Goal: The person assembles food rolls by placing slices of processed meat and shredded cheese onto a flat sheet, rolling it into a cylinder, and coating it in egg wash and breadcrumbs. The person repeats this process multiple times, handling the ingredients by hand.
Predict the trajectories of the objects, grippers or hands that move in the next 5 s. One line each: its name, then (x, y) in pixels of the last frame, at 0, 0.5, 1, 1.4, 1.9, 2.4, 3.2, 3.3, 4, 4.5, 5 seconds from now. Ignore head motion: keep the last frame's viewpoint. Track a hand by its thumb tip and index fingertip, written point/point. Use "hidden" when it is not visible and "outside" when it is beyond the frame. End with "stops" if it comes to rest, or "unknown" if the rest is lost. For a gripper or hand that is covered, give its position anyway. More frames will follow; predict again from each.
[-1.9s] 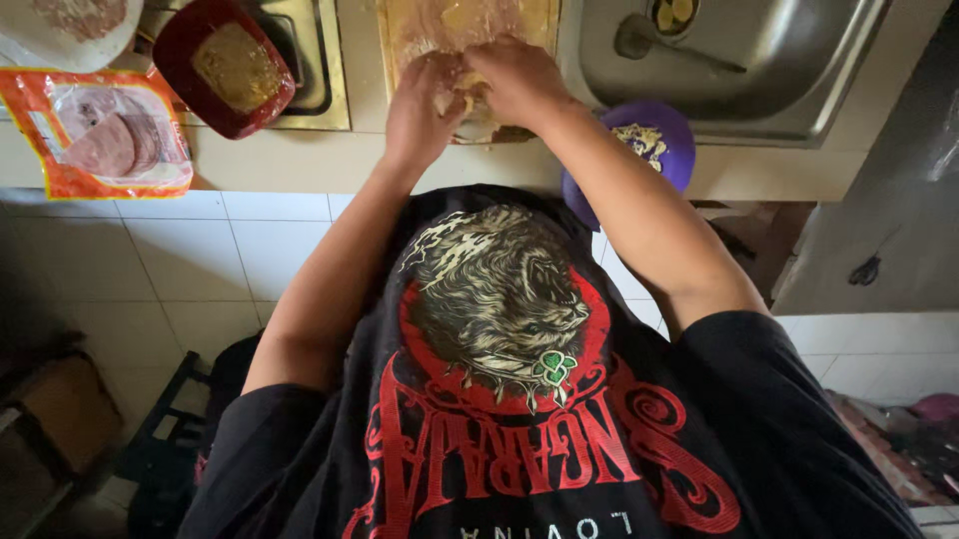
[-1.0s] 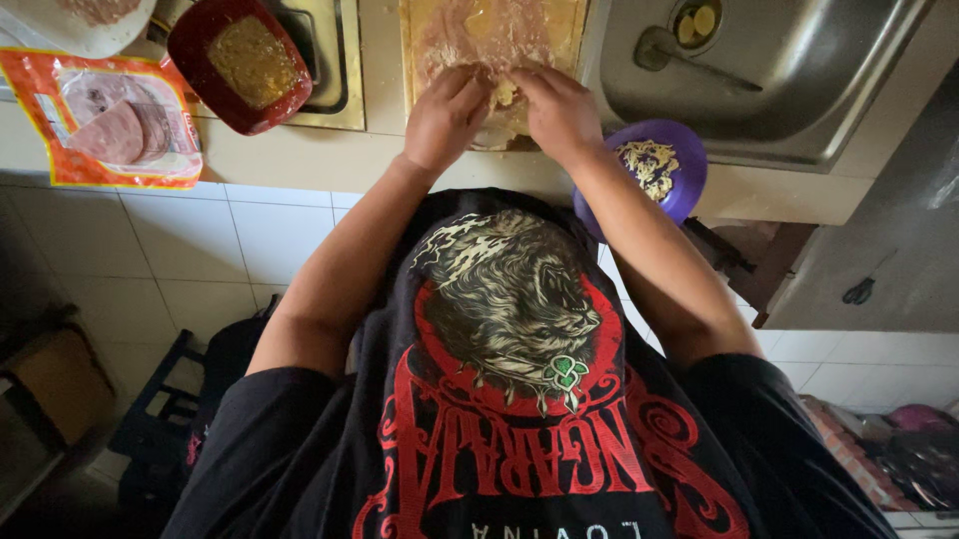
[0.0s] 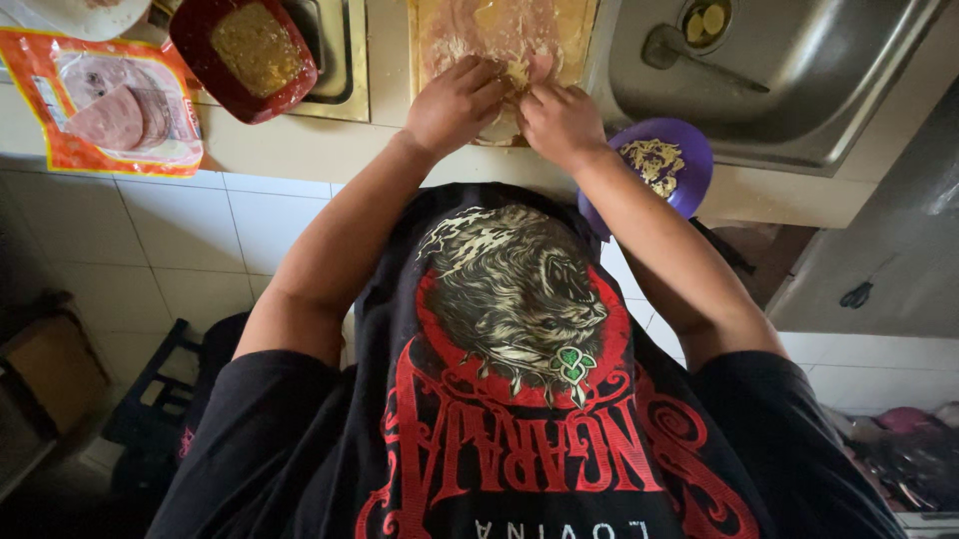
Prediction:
stuffed chicken roll: (498, 45) (497, 45) (497, 41) (500, 38) (504, 39) (506, 35) (500, 34) (495, 33) (484, 28) (500, 17) outside
clear plastic wrap sheet: (501, 42) (501, 42) (501, 42) (501, 42) (501, 42) (501, 42) (501, 42) (501, 42) (498, 49) (499, 43) (497, 79)
left hand: (496, 108)/(508, 83) (495, 110)/(510, 83) (503, 106)/(516, 79) (506, 105)/(514, 80) (509, 100)/(513, 77) (503, 92)/(518, 59) (476, 55)/(479, 20) (467, 72)/(472, 53) (472, 91)/(479, 68) (476, 47)/(495, 17) outside
right hand: (521, 112)/(530, 111) (523, 113)/(528, 109) (525, 110)/(531, 91) (539, 123)/(537, 118) (533, 114)/(535, 75) (529, 77)/(532, 65) (522, 79)/(515, 53) (523, 78)/(514, 47) (521, 37)/(523, 20) (527, 56)/(519, 17) outside

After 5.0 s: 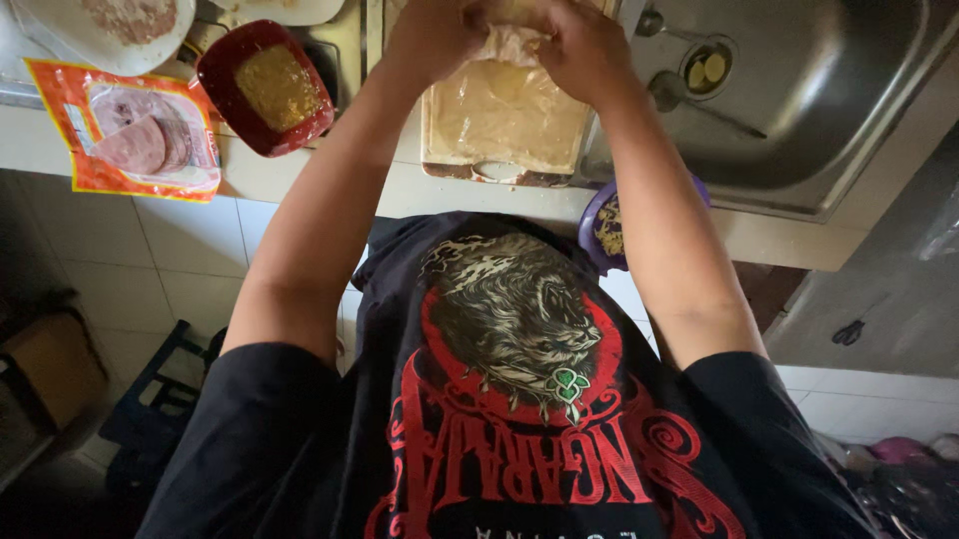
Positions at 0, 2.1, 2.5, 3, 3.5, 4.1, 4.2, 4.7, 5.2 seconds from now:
stuffed chicken roll: (509, 27) (323, 58) (331, 110) (337, 143) (329, 141) (343, 137) (342, 142) (319, 121) outside
left hand: (481, 34)/(486, 13) (298, 80)/(299, 54) (309, 145)/(312, 107) (313, 149)/(328, 111) (298, 172)/(307, 131) (322, 149)/(332, 122) (323, 155)/(326, 116) (290, 122)/(295, 91) outside
right hand: (542, 44)/(544, 20) (358, 82)/(355, 54) (363, 140)/(351, 105) (365, 156)/(350, 116) (354, 144)/(356, 109) (360, 147)/(352, 121) (367, 161)/(362, 125) (346, 148)/(342, 111) outside

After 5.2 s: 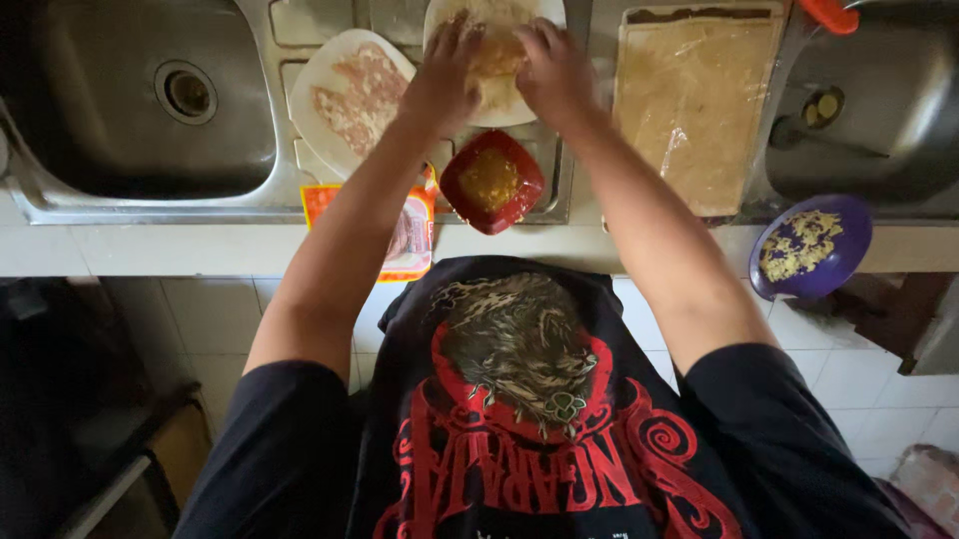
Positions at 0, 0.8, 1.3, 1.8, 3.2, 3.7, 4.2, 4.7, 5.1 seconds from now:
stuffed chicken roll: (496, 52) (490, 8) (484, 27) (492, 26) (506, 156) (503, 159) (510, 175) (504, 172) (514, 171)
left hand: (475, 86)/(478, 27) (471, 71)/outside (469, 52)/outside (462, 55)/(460, 2) (478, 159)/(491, 127) (487, 188)/(497, 153) (491, 184)/(498, 157) (485, 202)/(489, 167) (499, 186)/(501, 157)
right hand: (513, 76)/(517, 27) (507, 35)/outside (497, 54)/(498, 1) (529, 32)/(532, 10) (520, 178)/(523, 135) (527, 184)/(517, 153) (525, 181)/(530, 156) (531, 193)/(520, 160) (538, 191)/(546, 174)

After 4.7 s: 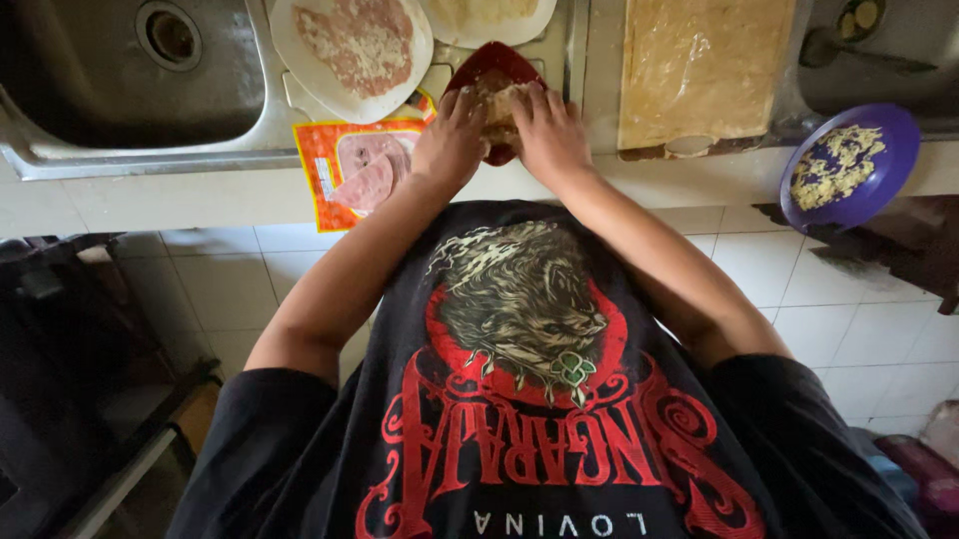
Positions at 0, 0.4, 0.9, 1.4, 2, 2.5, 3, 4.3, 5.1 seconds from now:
stuffed chicken roll: (499, 111) (511, 109) (502, 117) (514, 104) outside outside outside outside outside
left hand: (479, 145)/(482, 104) (494, 127)/(496, 93) (487, 144)/(491, 91) (491, 123)/(488, 88) outside outside outside outside outside
right hand: (529, 135)/(517, 96) (537, 133)/(546, 114) (528, 130)/(518, 95) (533, 122)/(531, 90) outside outside outside (507, 7)/outside outside

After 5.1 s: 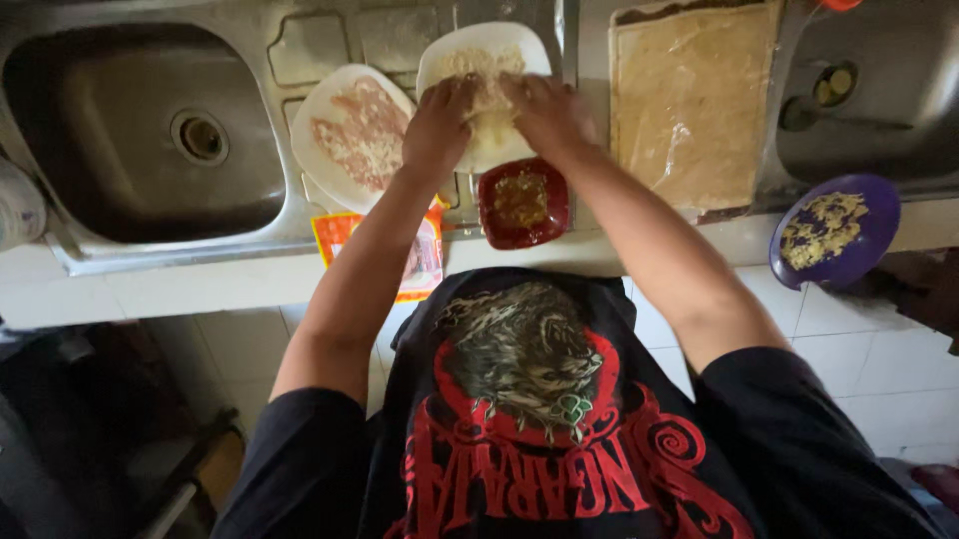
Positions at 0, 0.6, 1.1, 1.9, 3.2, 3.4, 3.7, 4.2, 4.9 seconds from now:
stuffed chicken roll: (490, 99) (552, 114) (738, 174) (694, 209) (719, 211) (723, 208) (723, 205) (730, 209) (732, 200)
clear plastic wrap sheet: (691, 108) (691, 108) (691, 108) (705, 185) (708, 182) (708, 178) (713, 171) (719, 170) (739, 174)
left hand: (465, 126)/(472, 82) (530, 138)/(548, 96) (700, 191)/(714, 158) (658, 247)/(656, 233) (689, 247)/(713, 215) (674, 253)/(715, 216) (672, 253)/(720, 214) (685, 239)/(723, 217) (703, 197)/(737, 184)
right hand: (526, 121)/(508, 75) (572, 133)/(568, 98) unknown

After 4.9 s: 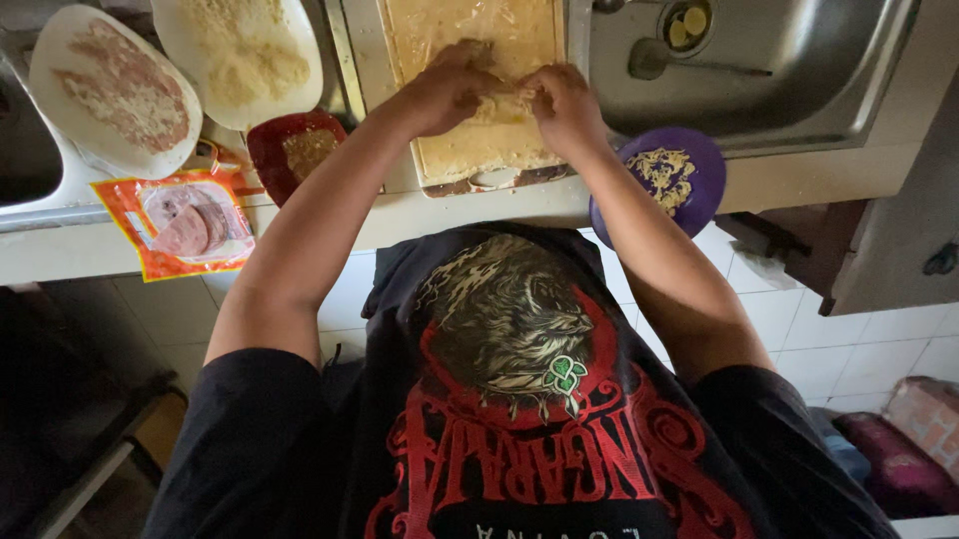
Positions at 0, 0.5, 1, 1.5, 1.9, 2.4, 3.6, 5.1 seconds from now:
stuffed chicken roll: (501, 103) (471, 97) (471, 95) (503, 97) (501, 97) (498, 98) (479, 80) (483, 20)
clear plastic wrap sheet: (491, 72) (473, 68) (470, 66) (500, 83) (501, 82) (498, 91) (478, 77) (482, 21)
left hand: (475, 102)/(504, 83) (426, 35)/outside outside (466, 117)/(489, 71) (472, 121)/(487, 76) (471, 118)/(477, 81) (442, 87)/(450, 62) (397, 49)/(410, 9)
right hand: (541, 93)/(527, 78) (540, 87)/(538, 75) (538, 78)/(541, 67) (581, 63)/(578, 61) (518, 126)/(518, 87) (522, 116)/(519, 75) (521, 86)/(516, 57) (570, 25)/outside

